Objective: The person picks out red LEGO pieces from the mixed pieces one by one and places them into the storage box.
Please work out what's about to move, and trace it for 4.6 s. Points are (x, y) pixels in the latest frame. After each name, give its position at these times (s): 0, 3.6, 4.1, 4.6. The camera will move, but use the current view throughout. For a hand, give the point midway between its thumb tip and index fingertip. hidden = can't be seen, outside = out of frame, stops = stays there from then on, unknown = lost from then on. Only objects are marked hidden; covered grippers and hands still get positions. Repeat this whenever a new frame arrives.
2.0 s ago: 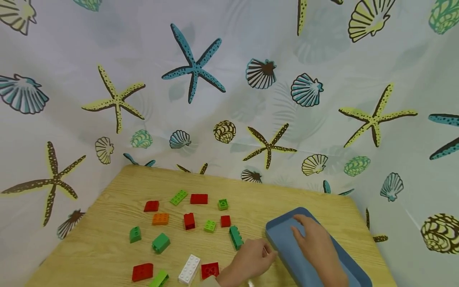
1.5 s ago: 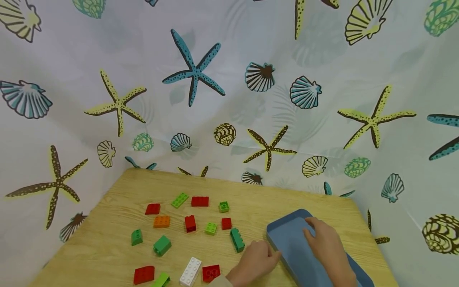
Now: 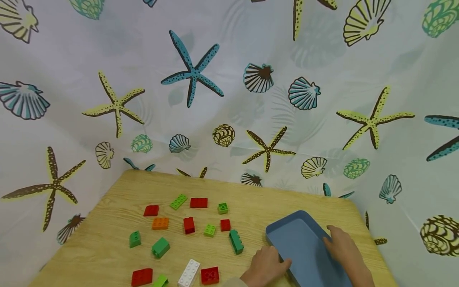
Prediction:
blue storage tray: (315, 261) (284, 250) (280, 251) (279, 251)
left hand: (283, 259) (252, 240) (247, 239) (248, 237)

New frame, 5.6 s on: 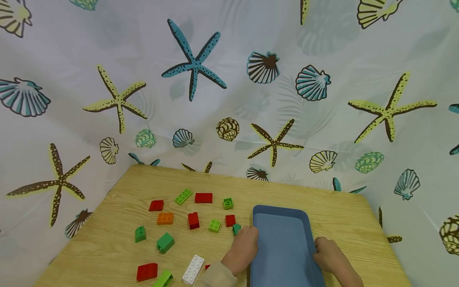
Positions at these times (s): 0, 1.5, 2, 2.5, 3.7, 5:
small square red brick: (230, 220) hidden hidden hidden hidden (267, 247)
left hand: (254, 235) (236, 217) (238, 215) (235, 219) (235, 217) (265, 238)

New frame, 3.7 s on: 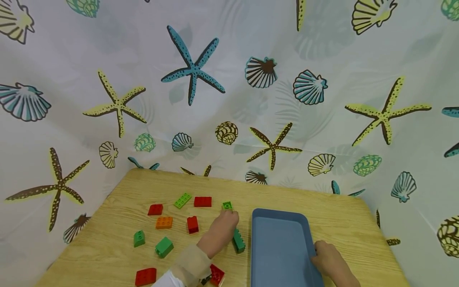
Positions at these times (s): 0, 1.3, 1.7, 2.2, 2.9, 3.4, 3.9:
small square red brick: hidden (266, 251) (268, 262) (269, 270) (269, 280) stops
left hand: (234, 220) (264, 241) (266, 252) (273, 265) (275, 278) (275, 276) (278, 273)

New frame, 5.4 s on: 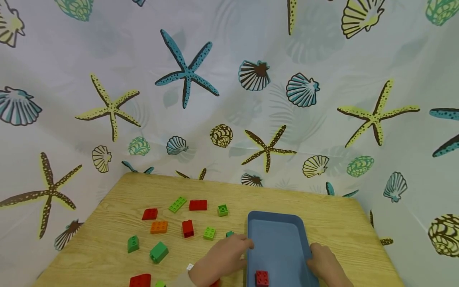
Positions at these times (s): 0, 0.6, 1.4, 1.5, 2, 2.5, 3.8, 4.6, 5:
wide red brick: (214, 283) (214, 283) (214, 283) (214, 283) (212, 277) (214, 276) (235, 263) (259, 265) (277, 281)
left hand: (249, 251) (231, 254) (218, 269) (218, 270) (219, 276) (220, 277) (237, 261) (258, 264) (278, 281)

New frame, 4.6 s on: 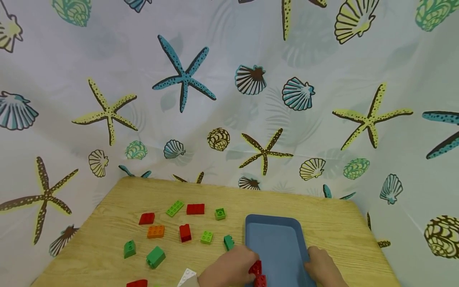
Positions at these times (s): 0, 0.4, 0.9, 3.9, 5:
wide red brick: (255, 268) (274, 284) hidden hidden hidden
left hand: (256, 267) (275, 284) outside outside (263, 264)

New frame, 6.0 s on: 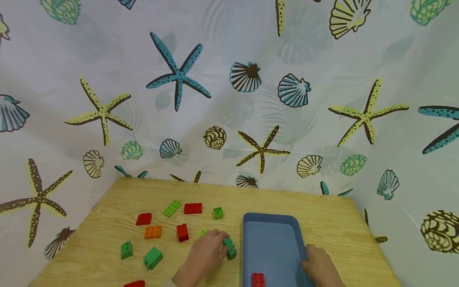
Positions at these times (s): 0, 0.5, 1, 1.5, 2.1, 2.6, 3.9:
left hand: (229, 239) (211, 228) (201, 223) (194, 224) (191, 226) (192, 226) (189, 232)

